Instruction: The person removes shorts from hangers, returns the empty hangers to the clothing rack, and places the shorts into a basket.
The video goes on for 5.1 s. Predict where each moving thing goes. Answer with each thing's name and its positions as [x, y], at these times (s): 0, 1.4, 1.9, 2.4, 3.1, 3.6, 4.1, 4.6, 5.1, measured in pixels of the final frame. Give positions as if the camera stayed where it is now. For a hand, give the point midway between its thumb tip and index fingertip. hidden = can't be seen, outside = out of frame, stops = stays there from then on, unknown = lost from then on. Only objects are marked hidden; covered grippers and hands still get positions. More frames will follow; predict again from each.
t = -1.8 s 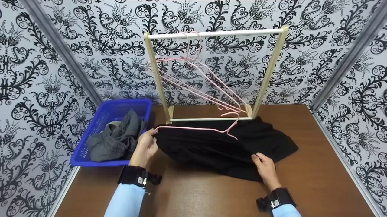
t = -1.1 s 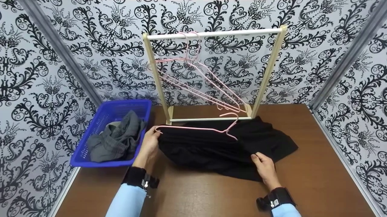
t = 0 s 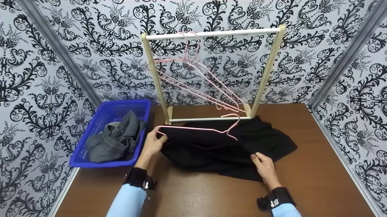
left hand: [168, 135] [168, 137] [168, 136] [167, 135] [167, 136] [170, 137] [176, 138] [171, 137] [171, 136]

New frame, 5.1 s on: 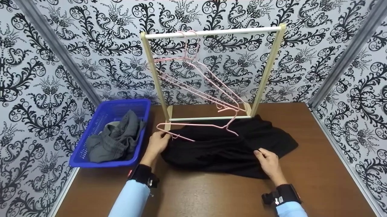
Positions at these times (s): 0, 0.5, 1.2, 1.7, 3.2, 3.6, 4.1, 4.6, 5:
pink clothes hanger: [213, 132] [212, 129] [211, 126] [209, 127] [205, 130] [205, 131] [203, 131] [203, 130] [200, 129]
left hand: [171, 135] [174, 135] [175, 131] [180, 124] [201, 124] [204, 126] [205, 125] [203, 125] [200, 123]
right hand: [260, 157] [260, 154] [259, 151] [258, 151] [253, 149] [251, 148] [251, 147] [252, 145] [254, 144]

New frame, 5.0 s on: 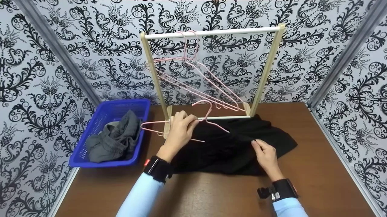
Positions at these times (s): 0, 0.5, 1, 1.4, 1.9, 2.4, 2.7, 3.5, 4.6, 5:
pink clothes hanger: [200, 129] [196, 128] [193, 128] [192, 126] [190, 125] [188, 124] [187, 124] [189, 124] [202, 128] [206, 124]
left hand: [199, 123] [195, 121] [192, 120] [190, 119] [187, 118] [186, 117] [184, 116] [187, 116] [200, 120] [199, 118]
right hand: [254, 144] [255, 146] [256, 148] [256, 147] [257, 149] [259, 151] [260, 150] [259, 146] [250, 144] [255, 142]

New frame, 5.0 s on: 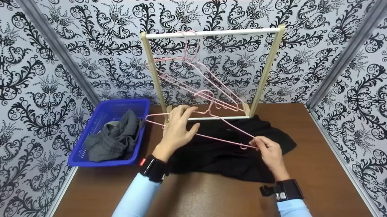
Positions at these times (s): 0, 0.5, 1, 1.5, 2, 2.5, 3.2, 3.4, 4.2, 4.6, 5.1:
pink clothes hanger: [206, 124] [210, 116] [212, 107] [213, 98] [209, 88] [204, 79] [194, 73] [190, 73] [188, 74] [187, 74] [183, 76]
left hand: [199, 118] [191, 113] [187, 113] [184, 114] [184, 115] [183, 116] [183, 117] [184, 117] [186, 118] stops
right hand: [255, 142] [259, 138] [261, 133] [262, 126] [261, 116] [256, 105] [242, 95] [237, 94] [231, 95] [229, 98] [240, 102]

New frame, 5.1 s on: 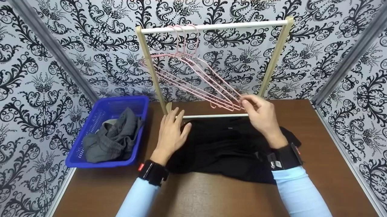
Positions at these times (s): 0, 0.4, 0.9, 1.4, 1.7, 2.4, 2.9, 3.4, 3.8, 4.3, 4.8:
left hand: [188, 118] [191, 120] [197, 128] [205, 135] [209, 138] [216, 141] [219, 143] [218, 146] [218, 148] [215, 150] [210, 150]
right hand: [243, 102] [254, 108] [253, 121] [251, 130] [250, 133] [248, 138] [247, 139] [243, 140] [243, 142] [241, 143] [239, 145]

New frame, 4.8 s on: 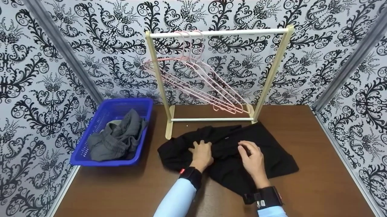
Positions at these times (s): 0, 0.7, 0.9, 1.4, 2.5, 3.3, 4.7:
black shorts: [226, 156] [221, 157] [219, 156] [213, 153] [202, 146] [188, 136] [155, 116]
left hand: [212, 152] [202, 151] [199, 149] [192, 145] [182, 132] [168, 122] [134, 108]
right hand: [241, 147] [240, 148] [239, 148] [238, 149] [235, 150] [232, 147] [230, 145]

